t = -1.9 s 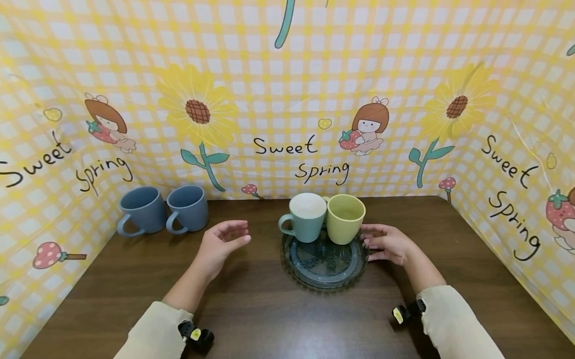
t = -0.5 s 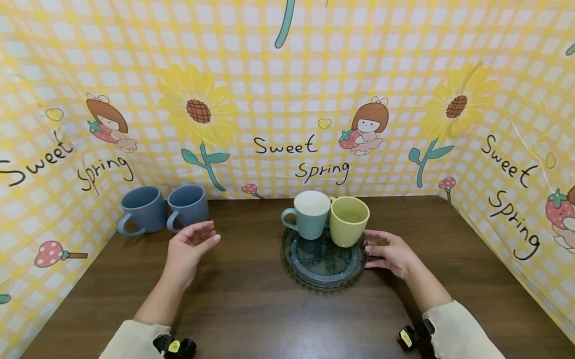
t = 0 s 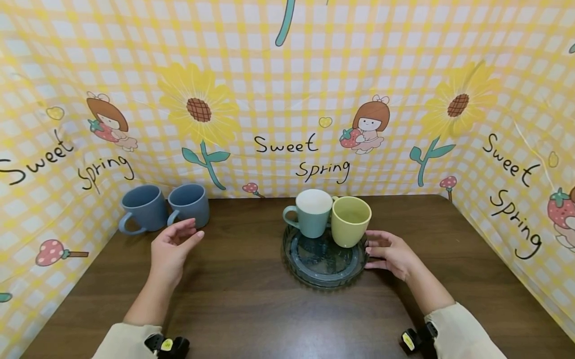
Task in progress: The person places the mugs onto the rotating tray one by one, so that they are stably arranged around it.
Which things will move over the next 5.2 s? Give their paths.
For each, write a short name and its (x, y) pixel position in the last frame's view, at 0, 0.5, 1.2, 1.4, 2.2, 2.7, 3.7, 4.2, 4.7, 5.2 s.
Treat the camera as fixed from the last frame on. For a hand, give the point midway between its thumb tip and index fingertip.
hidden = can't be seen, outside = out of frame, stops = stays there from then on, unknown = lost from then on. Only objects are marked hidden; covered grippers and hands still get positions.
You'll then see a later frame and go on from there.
blue mug: (190, 205) (190, 205) (190, 205) (190, 205) (189, 206) (188, 207) (190, 209) (193, 209) (199, 210) (206, 211)
left hand: (192, 225) (176, 222) (169, 220) (170, 219) (171, 219) (168, 219) (166, 222) (167, 222) (172, 223) (178, 224)

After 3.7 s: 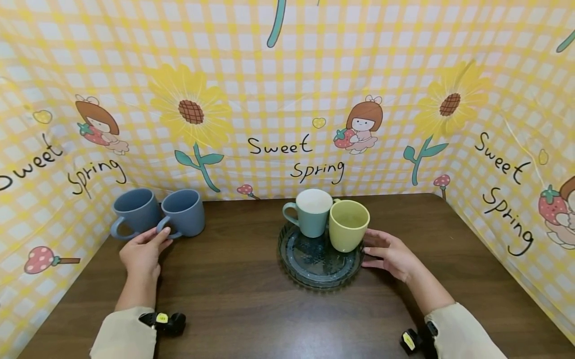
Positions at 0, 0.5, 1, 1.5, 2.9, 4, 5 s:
blue mug: (183, 212) (187, 212) (193, 213) (200, 214) (229, 213) (236, 214) (248, 214)
teal mug with white interior: (313, 212) (313, 213) (315, 212) (317, 212) (321, 211) stops
left hand: (159, 225) (160, 226) (165, 226) (171, 227) (195, 224) (201, 224) (213, 223)

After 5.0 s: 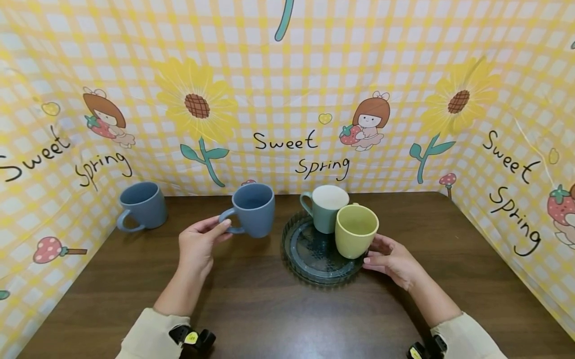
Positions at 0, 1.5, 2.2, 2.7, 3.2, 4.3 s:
blue mug: (253, 209) (280, 212) (291, 211) (298, 213) (300, 217) (304, 214)
teal mug with white interior: (329, 207) (334, 208) (334, 207) (334, 207) (335, 207) (340, 207)
left hand: (218, 218) (245, 218) (258, 217) (266, 221) (273, 228) (274, 227)

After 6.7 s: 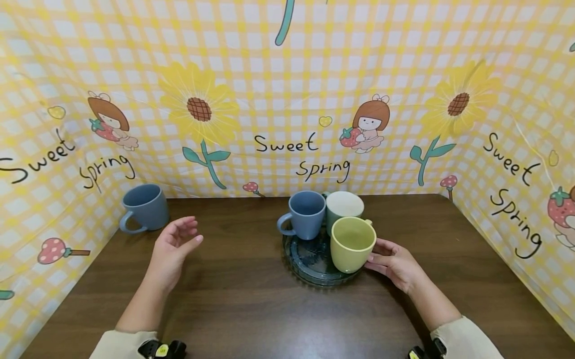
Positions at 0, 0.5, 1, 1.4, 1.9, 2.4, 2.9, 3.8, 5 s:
left hand: (192, 227) (171, 223) (145, 221) (133, 219) (125, 217) (124, 219) (123, 219) (123, 220) (123, 224)

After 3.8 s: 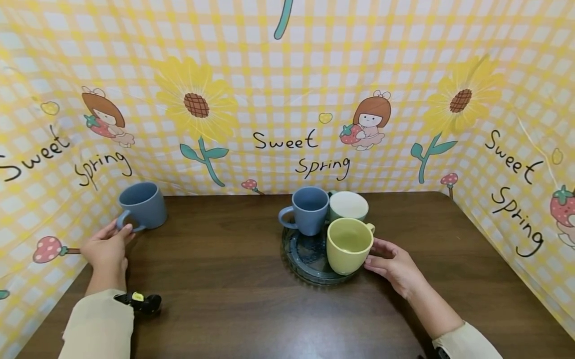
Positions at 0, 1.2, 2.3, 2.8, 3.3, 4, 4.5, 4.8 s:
blue mug: (310, 209) (312, 208) (315, 207) (317, 207) stops
blue mug: (143, 205) (144, 209) (153, 212) (158, 212) (164, 212) (173, 214) (181, 213) (189, 214)
yellow-green mug: (349, 245) (347, 246) (343, 248) (342, 249) (340, 249) stops
teal mug with white interior: (348, 209) (350, 211) (353, 214) (354, 214) (355, 216) stops
left hand: (120, 218) (120, 223) (125, 225) (130, 226) (135, 228) (142, 230) (151, 229) (158, 229)

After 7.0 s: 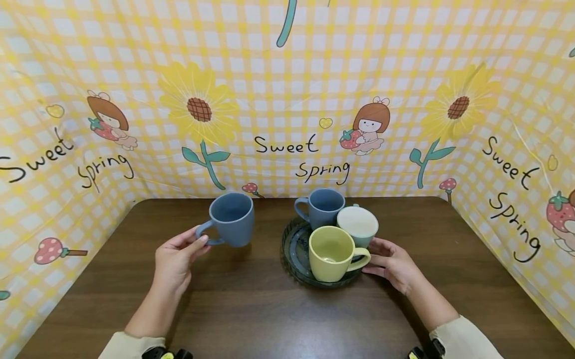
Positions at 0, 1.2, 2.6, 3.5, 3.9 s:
blue mug: (232, 219) (252, 218) (270, 214) (282, 214) (287, 213)
yellow-green mug: (332, 253) (326, 253) (323, 252) stops
left hand: (197, 231) (216, 229) (234, 224) (248, 221) (253, 223)

